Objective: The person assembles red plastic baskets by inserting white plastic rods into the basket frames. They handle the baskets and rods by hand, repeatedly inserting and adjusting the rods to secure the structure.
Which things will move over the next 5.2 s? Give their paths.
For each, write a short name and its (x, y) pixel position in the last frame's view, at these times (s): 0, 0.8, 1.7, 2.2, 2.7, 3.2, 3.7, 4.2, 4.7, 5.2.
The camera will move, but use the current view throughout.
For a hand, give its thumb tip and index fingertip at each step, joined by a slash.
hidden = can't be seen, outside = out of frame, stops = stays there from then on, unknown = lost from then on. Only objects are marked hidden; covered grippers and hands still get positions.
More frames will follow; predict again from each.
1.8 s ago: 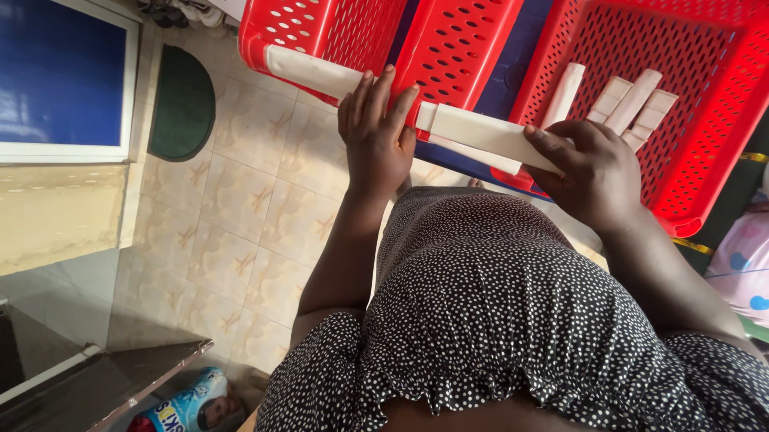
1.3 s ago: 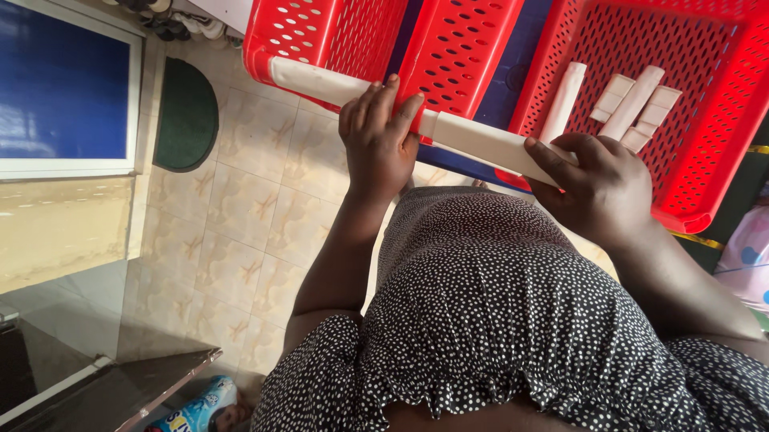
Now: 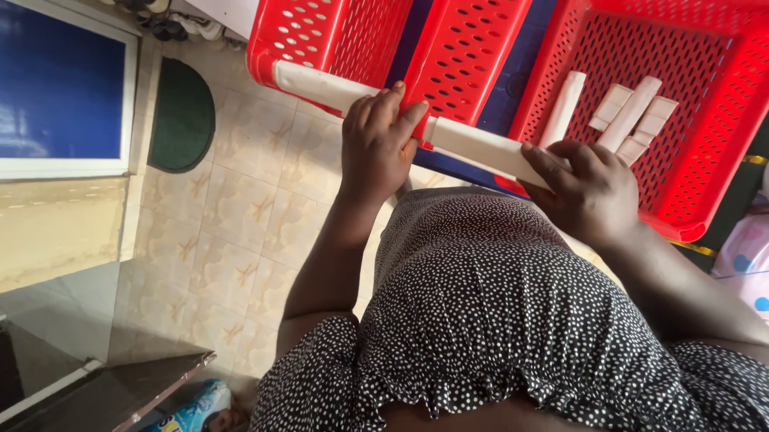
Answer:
red two-basket rack with white posts: (396, 58) (400, 57) (391, 54) (397, 55) (400, 57) (410, 29) stops
white plastic rod: (499, 152) (500, 154) (506, 161) (510, 157) (517, 157) (511, 179) (532, 160) (552, 154) (554, 157) (512, 167)
white plastic rod: (628, 114) (628, 114) (628, 114) (628, 114) (628, 114) (628, 114) (628, 114) (644, 102) (647, 89) (617, 132)
left hand: (412, 131)/(421, 103) (417, 127)/(425, 99) (417, 126)/(422, 98) (417, 128)/(424, 98) (421, 131)/(429, 101) (474, 179)/(472, 126) (540, 161)/(548, 136) (549, 166)/(559, 142) (555, 170)/(563, 148) (527, 168)/(525, 153)
right hand: (524, 182)/(527, 151) (530, 183)/(534, 156) (534, 198)/(544, 164) (559, 169)/(555, 153) (562, 168)/(563, 150) (555, 195)/(555, 175) (571, 184)/(564, 163) (600, 136)/(641, 124) (625, 136)/(648, 115) (604, 192)/(592, 149)

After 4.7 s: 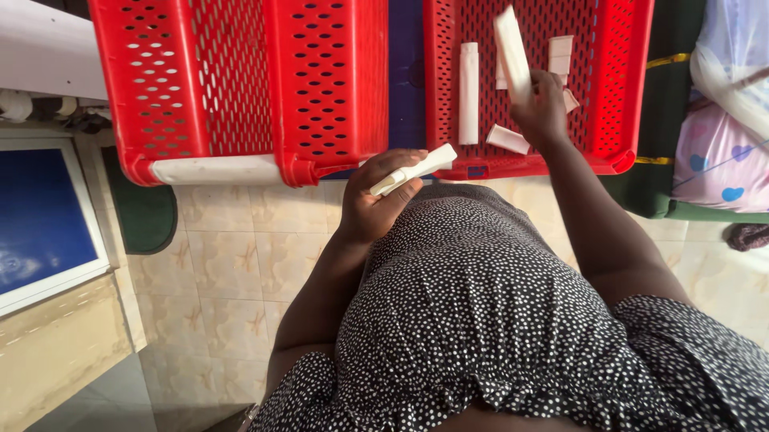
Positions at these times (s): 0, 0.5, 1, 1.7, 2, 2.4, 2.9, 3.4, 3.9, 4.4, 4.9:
red two-basket rack with white posts: (246, 84) (246, 84) (246, 84) (251, 121) (251, 123) (250, 123) (247, 118) (189, 139) (189, 139) (272, 85) (268, 82)
white plastic rod: (412, 170) (376, 194) (276, 215) (287, 190) (292, 192) (298, 195) (295, 191) (261, 239) (391, 190) (477, 107) (478, 106)
white plastic rod: (513, 58) (477, 120) (386, 167) (377, 174) (376, 181) (375, 175) (374, 178) (363, 183) (326, 176) (394, 162) (390, 172)
left hand: (418, 182)/(416, 160) (390, 189)/(381, 177) (279, 194)/(266, 182) (303, 184)/(301, 184) (307, 185)/(305, 182) (313, 186)/(310, 189) (311, 185)/(309, 184) (268, 219)/(270, 209) (367, 235)/(373, 159) outside outside
right hand: (513, 105)/(526, 79) (489, 176)/(468, 138) (430, 191)/(411, 150) (419, 196)/(400, 156) (410, 205)/(395, 164) (401, 190)/(391, 155) (398, 179)/(397, 161) (401, 218)/(383, 171) (432, 213)/(411, 181) (473, 171)/(464, 137) (459, 176)/(453, 149)

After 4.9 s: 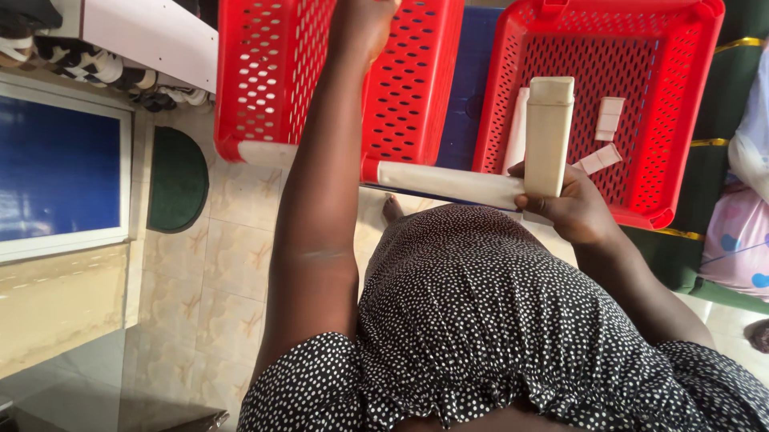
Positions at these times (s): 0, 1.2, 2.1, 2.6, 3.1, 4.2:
red two-basket rack with white posts: (348, 82) (331, 82) (313, 103) (317, 109) stops
white plastic rod: (548, 138) (533, 127) (523, 91) (465, 141) (471, 136) (491, 124)
white plastic rod: (452, 184) (465, 164) (456, 168) (451, 171) stops
left hand: outside/(386, 5) (391, 112)/(384, 102) (335, 154)/(339, 136) (348, 161)/(350, 134) (349, 160)/(355, 137) (351, 161)/(359, 137)
right hand: (517, 198)/(513, 174) (506, 166)/(511, 156) (504, 139)/(516, 121) (508, 156)/(498, 115) (521, 145)/(503, 111) (539, 137)/(535, 107)

